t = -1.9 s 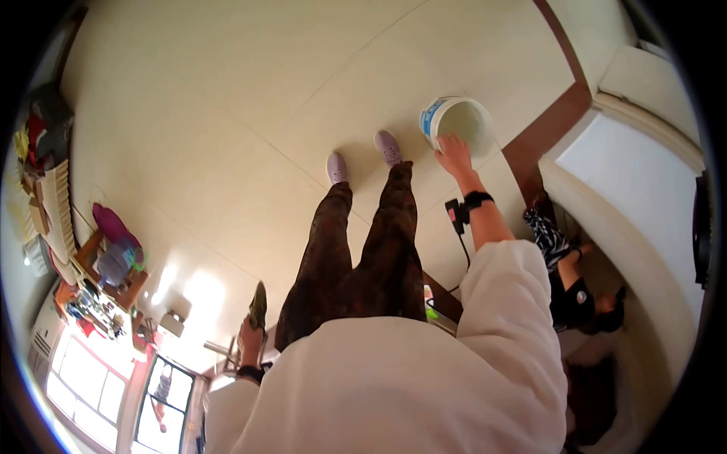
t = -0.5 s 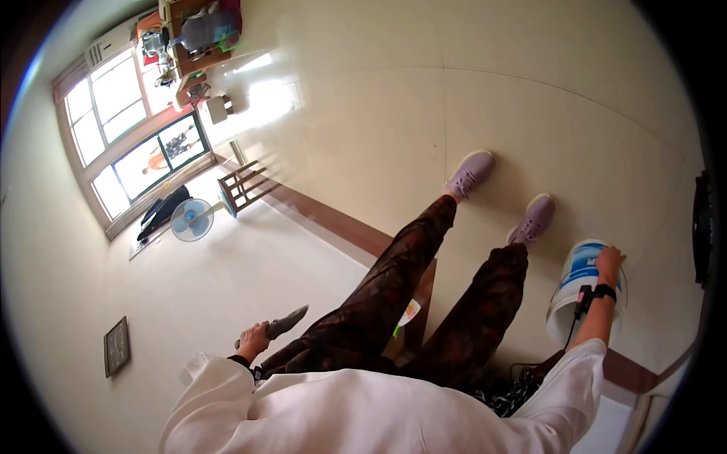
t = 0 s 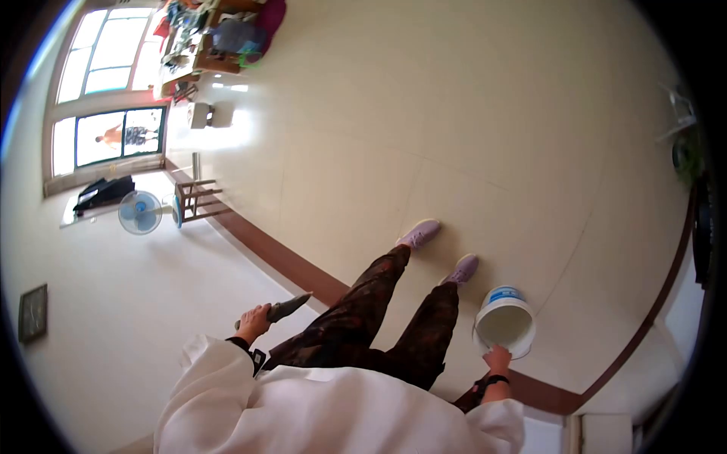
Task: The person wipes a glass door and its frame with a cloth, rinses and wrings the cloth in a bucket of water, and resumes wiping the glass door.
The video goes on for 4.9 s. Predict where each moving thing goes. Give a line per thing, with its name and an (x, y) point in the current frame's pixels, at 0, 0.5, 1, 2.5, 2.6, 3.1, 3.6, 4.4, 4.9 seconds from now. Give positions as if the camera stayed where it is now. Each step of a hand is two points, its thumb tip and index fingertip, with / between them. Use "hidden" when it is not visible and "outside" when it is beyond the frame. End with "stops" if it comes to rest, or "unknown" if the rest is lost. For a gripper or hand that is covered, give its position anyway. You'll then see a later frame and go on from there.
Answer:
white plastic bucket with blue label: (504, 323) (496, 300) (414, 183) (218, 101) (213, 100) (223, 96) (226, 95) stops
olive green cloth: (286, 309) (256, 348) (227, 315) (150, 157) (145, 146) (158, 138) (178, 119) (193, 93) (186, 87)
left hand: (265, 319)/(268, 309) (245, 361)/(247, 355) (220, 324)/(224, 320) (147, 159)/(150, 162) (141, 148)/(145, 152) (153, 141)/(158, 139) (175, 118)/(181, 121) (185, 102)/(193, 101) (176, 131)/(181, 132)
right hand: (487, 357)/(495, 349) (467, 341)/(480, 332) (339, 194)/(358, 191) (186, 105)/(191, 103) (182, 104)/(187, 103) (192, 102)/(199, 99) (199, 90)/(202, 88) (190, 90)/(195, 88) (183, 86)/(188, 85)

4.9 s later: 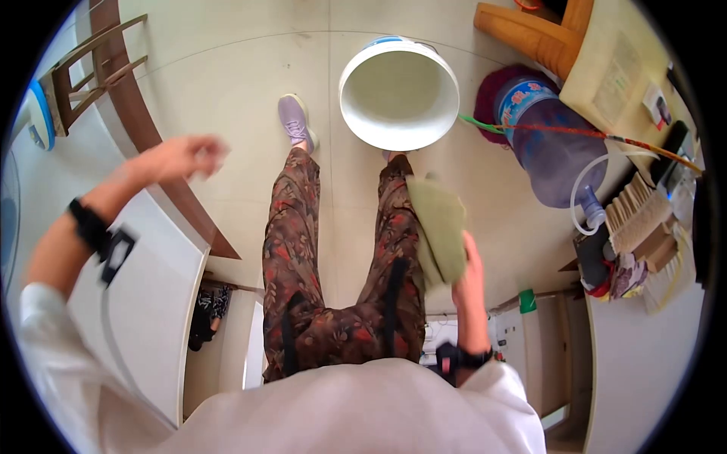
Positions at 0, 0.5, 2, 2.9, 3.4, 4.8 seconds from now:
olive green cloth: (438, 229) (396, 76) (392, 112) (393, 92) (394, 92) (405, 121)
left hand: (218, 176)/(226, 161) (382, 96)/(380, 92) (382, 98)/(386, 96) (373, 108)/(356, 87) (393, 93)/(369, 92) (416, 139)/(408, 124)
right hand: (448, 243)/(448, 225) (397, 90)/(411, 74) (388, 119)/(407, 110) (410, 108)/(417, 108) (403, 120)/(405, 119) (397, 96)/(405, 96)

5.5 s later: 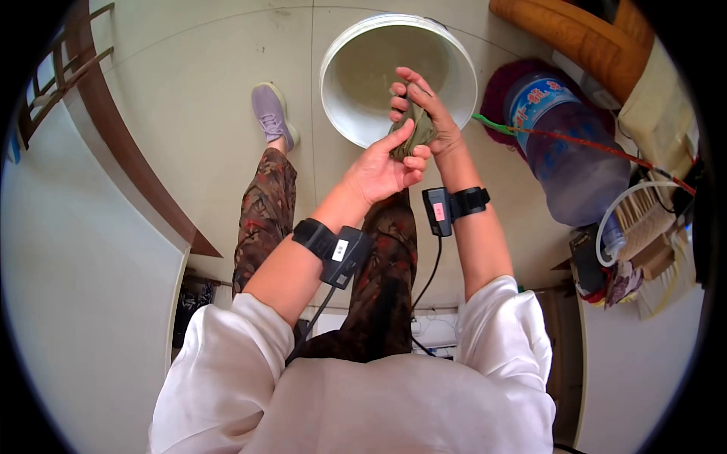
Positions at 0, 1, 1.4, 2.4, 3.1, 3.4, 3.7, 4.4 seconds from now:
olive green cloth: (413, 128) (414, 119) (408, 121) (425, 148) (413, 118) (406, 112) stops
left hand: (407, 120)/(420, 139) (423, 135)/(400, 121) (400, 118)/(416, 132) (415, 128)/(449, 144) (415, 137)/(400, 123) (405, 121)/(390, 114) stops
right hand: (413, 90)/(397, 74) (408, 80)/(414, 82) (444, 92)/(409, 68) (455, 109)/(440, 113) (409, 84)/(407, 78) (413, 76)/(407, 77) (410, 77)/(408, 81) (416, 79)/(414, 81)

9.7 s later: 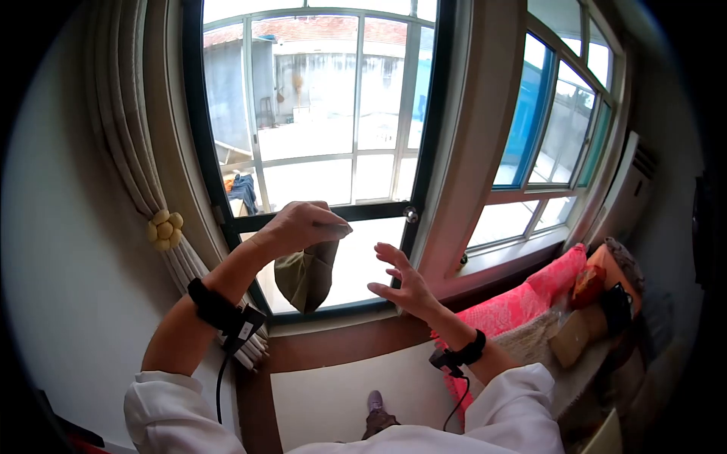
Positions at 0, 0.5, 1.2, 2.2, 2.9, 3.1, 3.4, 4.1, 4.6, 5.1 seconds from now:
olive green cloth: (306, 270) (350, 211) (376, 245) (466, 291) (470, 280) (482, 296) (487, 328) (511, 441) (533, 435) (502, 436)
left hand: (340, 233)/(348, 227) (323, 155)/(321, 153) (389, 231)/(396, 232) (416, 213)/(412, 215) (413, 208)/(410, 212) (407, 217)/(407, 214) (432, 269)/(428, 274) (493, 421)/(492, 422) (533, 427)/(529, 427) (506, 434)/(499, 434)
right hand: (370, 287)/(377, 253) (371, 212)/(373, 216) (386, 256)/(392, 249) (486, 290)/(481, 296) (482, 282)/(479, 287) (484, 296)/(482, 304) (479, 324)/(478, 333) (525, 448)/outside outside outside

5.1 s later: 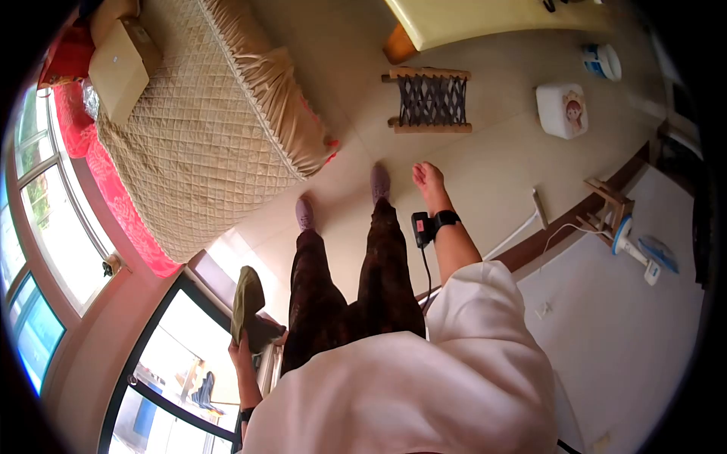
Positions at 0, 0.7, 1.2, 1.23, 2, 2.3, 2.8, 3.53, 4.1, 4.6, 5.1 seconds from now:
olive green cloth: (249, 306) (325, 312) (315, 370) (313, 373) (320, 407) (314, 404) (311, 395) (296, 395) (226, 405) (214, 428) (228, 437)
wooden folding stool with woven seat: (429, 100) (433, 100) (431, 165) (430, 169) (250, 318) (228, 342) (241, 348) (231, 353) (224, 363) (224, 363) hidden
left hand: (243, 330)/(246, 327) (322, 336)/(326, 338) (319, 381)/(316, 377) (318, 384)/(315, 381) (323, 416)/(325, 410) (318, 413)/(321, 407) (314, 406)/(317, 401) (298, 405)/(301, 401) (234, 415)/(234, 412) (225, 432)/(226, 433) (229, 437)/(226, 430)
right hand: (422, 162)/(419, 163) (421, 119)/(417, 121) (456, 170)/(460, 171) (456, 176)/(460, 177) (246, 319)/(241, 309) (224, 336)/(218, 333) (227, 339)/(227, 336) (225, 341)/(221, 339) (228, 408)/(229, 401) (212, 427)/(209, 423) (216, 441)/(207, 432)

